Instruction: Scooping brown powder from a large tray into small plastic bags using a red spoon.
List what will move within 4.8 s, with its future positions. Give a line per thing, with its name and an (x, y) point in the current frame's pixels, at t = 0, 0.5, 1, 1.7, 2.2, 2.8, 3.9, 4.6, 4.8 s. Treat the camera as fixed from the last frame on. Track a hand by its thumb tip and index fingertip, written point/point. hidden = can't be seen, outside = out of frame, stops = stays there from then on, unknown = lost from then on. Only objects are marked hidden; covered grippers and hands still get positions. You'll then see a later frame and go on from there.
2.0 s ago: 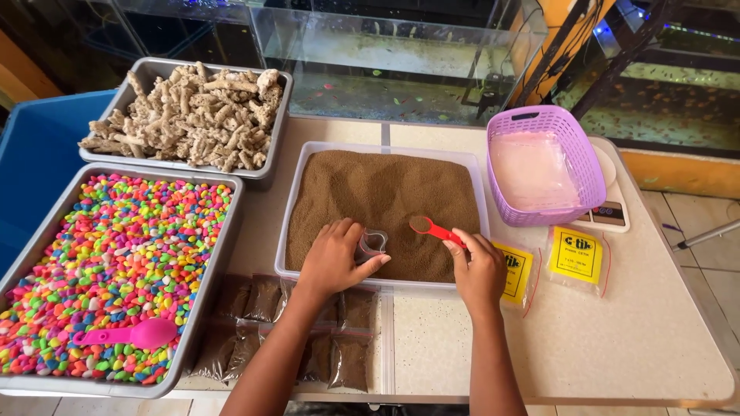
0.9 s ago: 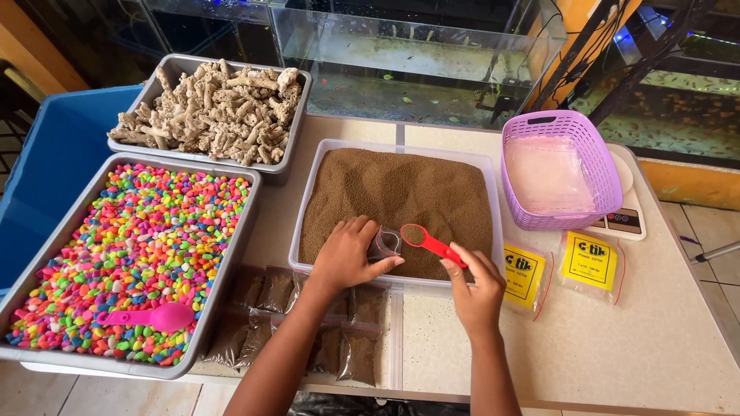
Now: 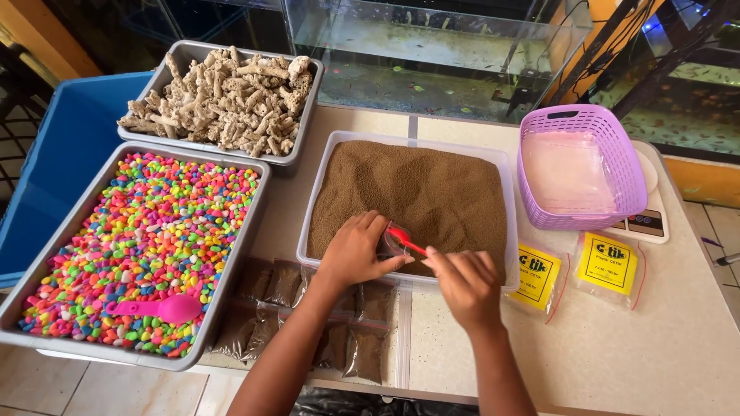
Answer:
red plastic spoon: (409, 244) (454, 225) (453, 228) (454, 231) (444, 241) (449, 231) (410, 247) (451, 234) (462, 243)
small clear zip bag: (393, 242) (385, 235) (374, 231) (392, 239) stops
left hand: (407, 263)/(387, 228) (404, 254)/(383, 221) (394, 245)/(370, 220) (409, 263)/(385, 225) (409, 264)/(392, 219) stops
right hand: (430, 262)/(424, 250) (466, 241)/(475, 226) (468, 241)/(470, 226) (468, 242)/(469, 228) (451, 250)/(454, 238) (466, 241)/(469, 230) (420, 265)/(426, 244) (469, 249)/(472, 231) (479, 256)/(478, 239)

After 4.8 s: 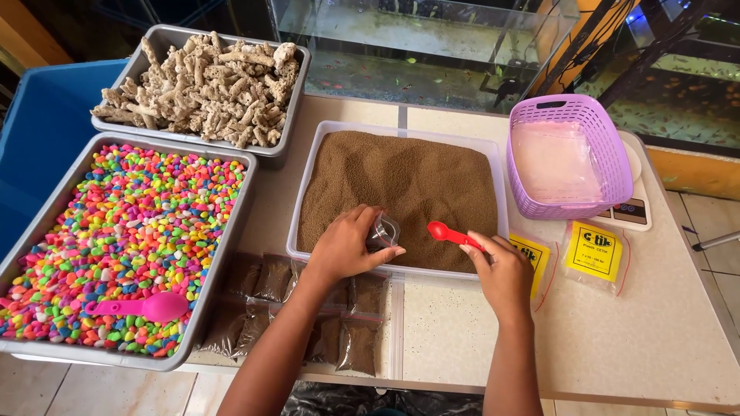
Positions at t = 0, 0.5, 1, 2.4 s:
red plastic spoon: (453, 236) (434, 247) (434, 247) (416, 226)
right hand: (470, 249)/(469, 232) (448, 257)/(446, 244) (450, 256)/(450, 246) (446, 241)/(442, 230)

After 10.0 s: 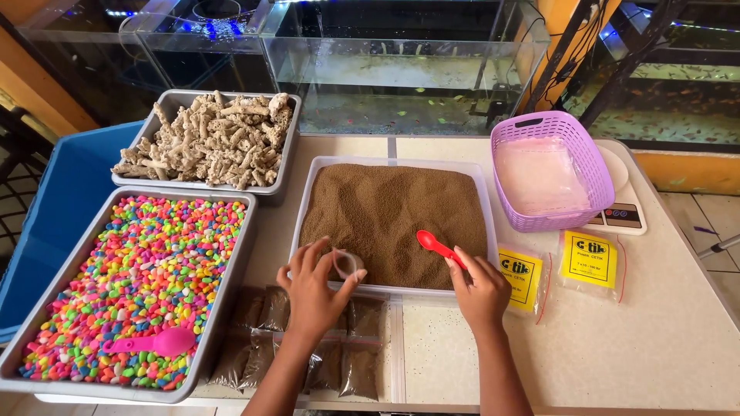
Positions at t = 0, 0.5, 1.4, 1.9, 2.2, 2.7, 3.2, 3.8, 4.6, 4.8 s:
red plastic spoon: (438, 246) (437, 251) (422, 263) (416, 267) (419, 263) (426, 252) (396, 255) (400, 251) (435, 263) (438, 260)
small clear zip bag: (345, 265) (361, 251) (372, 252) (375, 256) (372, 254) (374, 254) (371, 256) (374, 256) (372, 256) (368, 254)
left hand: (362, 275)/(343, 261) (373, 264)/(365, 240) (385, 272)/(377, 235) (385, 283)/(380, 238) (380, 274)/(376, 235) (383, 275)/(379, 237) (385, 276)/(379, 236) (383, 276)/(378, 235) (380, 276)/(374, 237) (379, 272)/(371, 235)
right hand: (452, 261)/(456, 249) (450, 265)/(454, 251) (437, 270)/(435, 256) (427, 272)/(424, 261) (432, 269)/(431, 258) (444, 262)/(448, 250) (408, 270)/(416, 253) (421, 268)/(426, 253) (445, 270)/(447, 259) (448, 267)/(451, 256)

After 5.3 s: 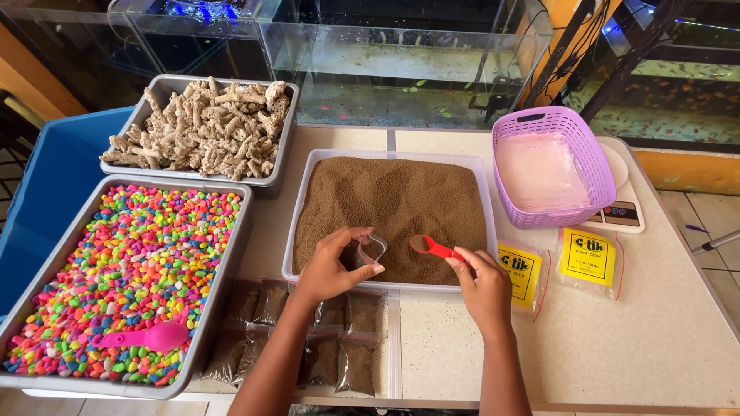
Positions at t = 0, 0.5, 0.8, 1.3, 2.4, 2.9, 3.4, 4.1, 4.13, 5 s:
red plastic spoon: (437, 248) (435, 251) (425, 248) (393, 254) (443, 249) (430, 255) (427, 250) (422, 245) (421, 245) (372, 250)
small clear zip bag: (369, 251) (371, 250) (369, 251) (365, 255) (337, 236) (344, 240) (341, 234) (360, 246) stops
left hand: (380, 269)/(372, 231) (380, 271)/(373, 233) (379, 271)/(373, 233) (381, 272)/(372, 234) (343, 239)/(341, 212) (367, 259)/(348, 219) (360, 248)/(342, 210) (376, 263)/(373, 228) stops
right hand: (451, 259)/(454, 249) (449, 259)/(452, 249) (446, 259)/(447, 247) (406, 271)/(413, 253) (454, 261)/(459, 249) (437, 265)/(441, 251) (436, 258)/(440, 248) (439, 259)/(444, 245) (438, 259)/(443, 245) (386, 264)/(389, 247)

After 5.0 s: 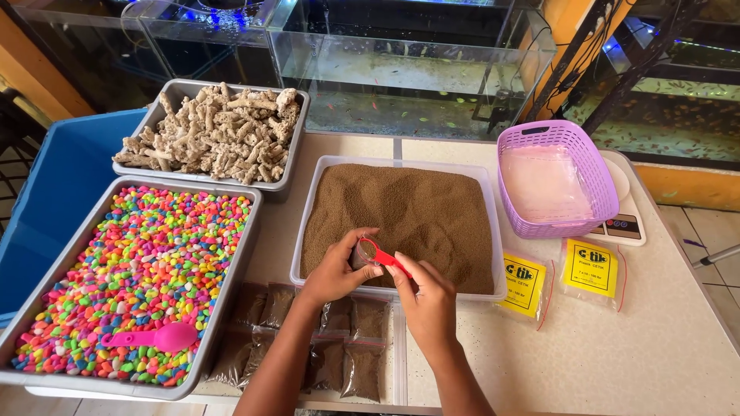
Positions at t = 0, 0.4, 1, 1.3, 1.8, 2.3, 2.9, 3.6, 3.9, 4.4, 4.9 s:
red plastic spoon: (382, 255) (371, 252) (448, 251) (435, 255) (430, 255) (433, 251) (394, 242) (375, 247) (386, 244) (438, 258) (425, 257)
small clear zip bag: (364, 254) (363, 254) (354, 241) (360, 244) (358, 246) (358, 251) stops
left hand: (384, 269)/(379, 233) (380, 270)/(375, 229) (369, 258)/(356, 219) (374, 265)/(364, 231) (374, 265)/(362, 235) (374, 260)/(363, 239) (379, 265)/(371, 242) (378, 275)/(372, 239) (377, 270)/(375, 238) (371, 255)/(372, 237) (378, 275)/(367, 240)
right hand: (394, 269)/(398, 252) (399, 269)/(387, 261) (458, 256)/(460, 246) (443, 265)/(447, 253) (436, 266)/(441, 254) (439, 261)/(447, 249) (407, 255)/(414, 236) (400, 257)/(392, 248) (413, 256)/(406, 245) (449, 269)/(450, 253) (435, 266)/(438, 254)

